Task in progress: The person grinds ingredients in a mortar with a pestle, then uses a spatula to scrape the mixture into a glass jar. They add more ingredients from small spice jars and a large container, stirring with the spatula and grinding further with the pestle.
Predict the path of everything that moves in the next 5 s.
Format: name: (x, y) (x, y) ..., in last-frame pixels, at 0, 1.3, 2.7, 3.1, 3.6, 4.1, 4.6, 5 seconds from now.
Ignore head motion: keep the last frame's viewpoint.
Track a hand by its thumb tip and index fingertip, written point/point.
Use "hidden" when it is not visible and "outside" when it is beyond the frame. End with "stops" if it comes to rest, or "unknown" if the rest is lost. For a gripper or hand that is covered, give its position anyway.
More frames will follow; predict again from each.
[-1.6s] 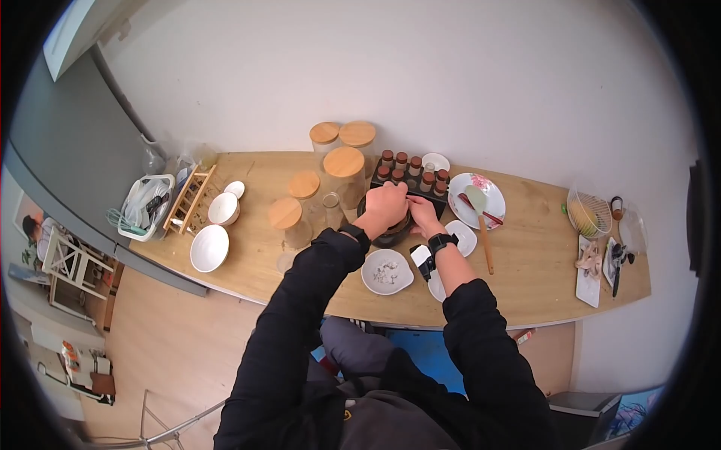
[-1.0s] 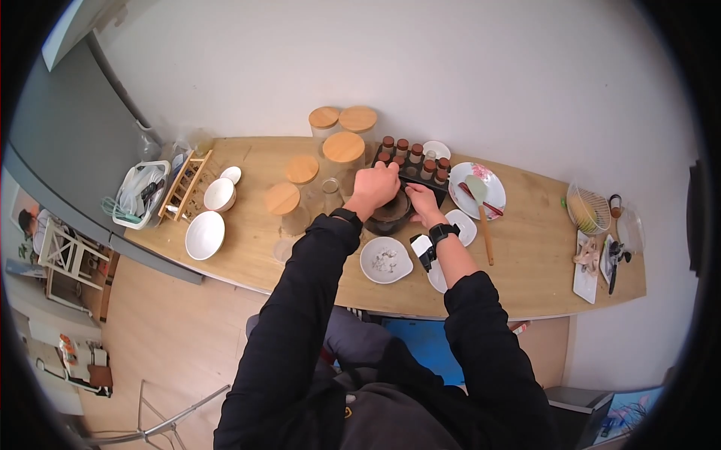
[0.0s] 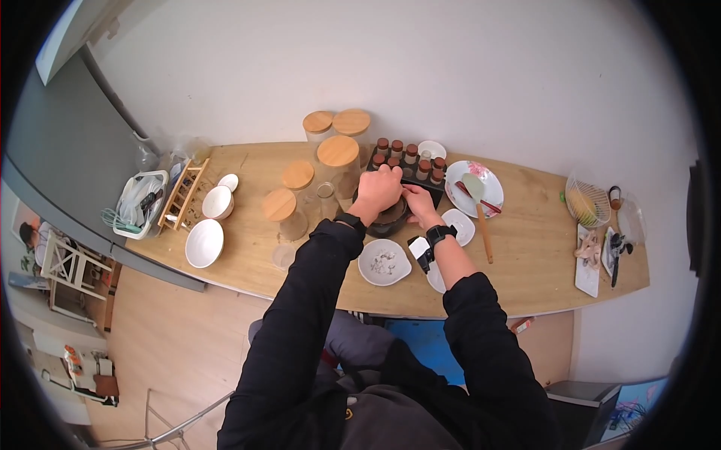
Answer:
left hand: (396, 183)/(392, 178) (392, 185)/(386, 180) (380, 184)/(375, 178) (395, 181)/(389, 176) (396, 188)/(389, 182) (393, 187)/(387, 180) (398, 175)/(390, 171) (389, 177)/(385, 171)

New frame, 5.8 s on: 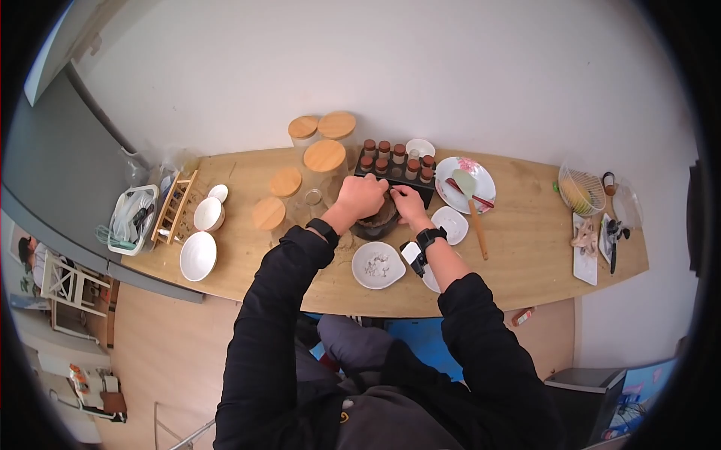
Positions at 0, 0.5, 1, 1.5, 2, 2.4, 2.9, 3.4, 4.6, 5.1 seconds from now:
left hand: (380, 194)/(376, 189) (377, 189)/(374, 183) (384, 189)/(379, 184) (388, 185)/(383, 180) (387, 190)/(380, 185) (386, 188)/(377, 184) (384, 193)/(376, 189) (375, 194)/(371, 189) (384, 180)/(380, 174) (382, 184)/(378, 177)

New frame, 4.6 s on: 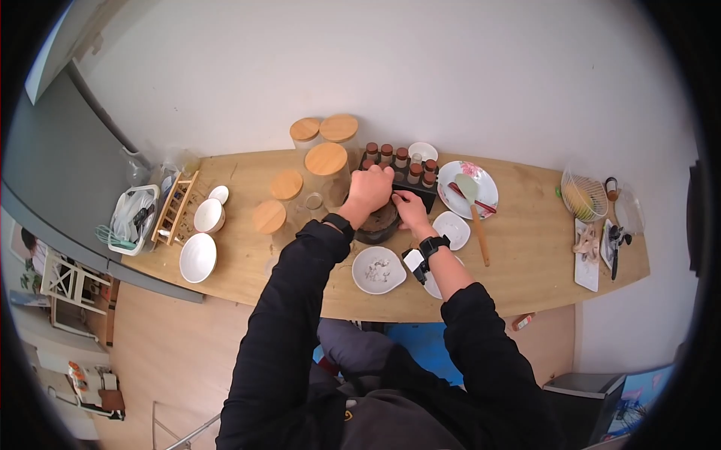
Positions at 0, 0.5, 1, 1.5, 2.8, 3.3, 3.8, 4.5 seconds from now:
dark stone pestle: (379, 190) (376, 193) (371, 194) (372, 203) stops
left hand: (386, 184)/(382, 178) (384, 188)/(379, 181) (377, 185)/(371, 181) (383, 200)/(377, 194) (387, 200)/(381, 195) (382, 193)/(375, 189) (383, 203)/(377, 196) (380, 197)/(374, 191)

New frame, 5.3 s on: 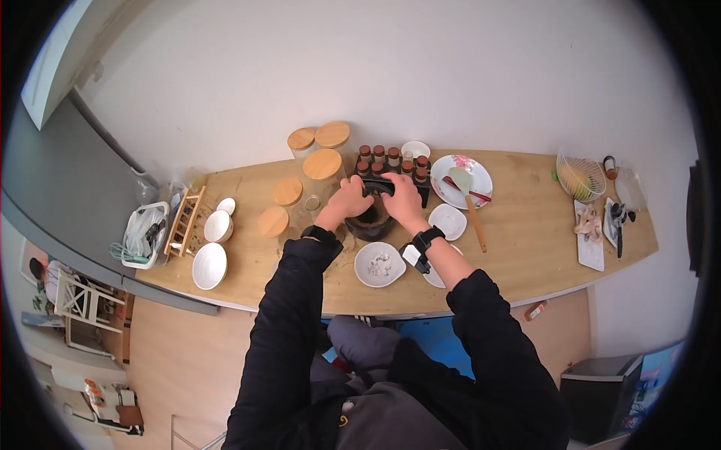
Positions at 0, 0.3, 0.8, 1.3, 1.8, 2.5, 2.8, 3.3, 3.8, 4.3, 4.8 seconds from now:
dark stone pestle: (377, 186) (366, 193) (371, 192) (371, 196) (359, 195) (369, 186) (369, 195) (370, 190) (376, 202) (364, 196) (370, 192)
left hand: (370, 200)/(359, 186) (374, 202)/(368, 190) (375, 202)/(371, 182) (376, 203)/(370, 190) (366, 189)/(350, 183) (379, 182)/(372, 174) (376, 193)/(374, 183) (381, 186)/(376, 177) (386, 201)/(382, 192) (376, 193)/(370, 186) (379, 189)/(374, 181)
right hand: (384, 195)/(385, 179) (360, 207)/(360, 174) (367, 206)/(371, 170) (367, 209)/(365, 175) (390, 195)/(390, 191) stops

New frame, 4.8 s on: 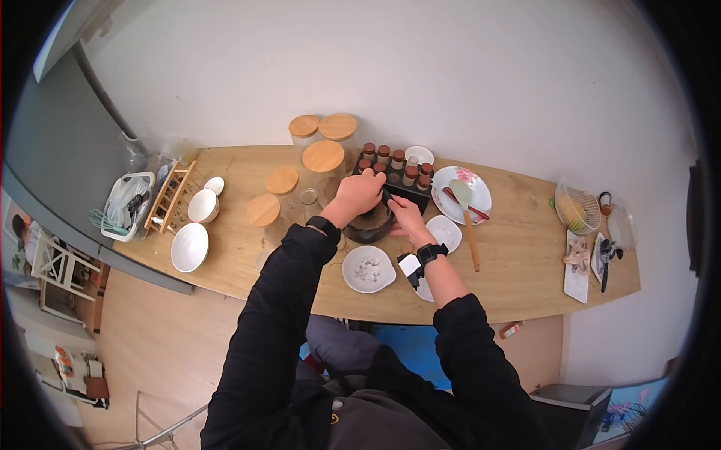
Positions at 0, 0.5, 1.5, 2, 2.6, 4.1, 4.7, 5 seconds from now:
dark stone pestle: (371, 193) (370, 193) (362, 193) (368, 194) (356, 201) (360, 206) (367, 207) (354, 206)
left hand: (381, 192)/(377, 183) (380, 192)/(377, 184) (371, 190)/(368, 181) (380, 190)/(374, 181) (364, 195)/(357, 189) (370, 199)/(362, 195) (378, 198)/(371, 195) (361, 198)/(355, 194)

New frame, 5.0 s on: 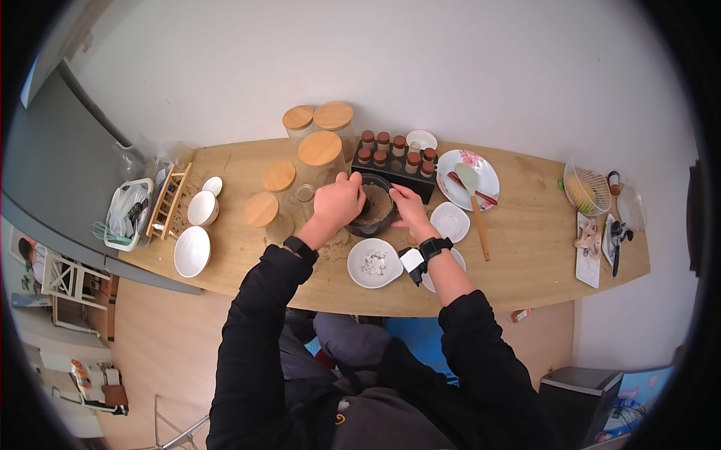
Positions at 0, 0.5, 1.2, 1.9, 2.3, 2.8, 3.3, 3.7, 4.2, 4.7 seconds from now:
dark stone pestle: (355, 199) (364, 196) (367, 197) (362, 199) (371, 193) (372, 200) (372, 204) (374, 205) (367, 198) (362, 193)
left hand: (361, 190)/(355, 187) (373, 189)/(369, 184) (378, 189)/(371, 186) (370, 190)/(363, 188) (382, 183)/(374, 180) (384, 195)/(377, 190) (386, 204)/(380, 196) (389, 205)/(383, 199) (380, 193)/(373, 187) (368, 189)/(359, 185)

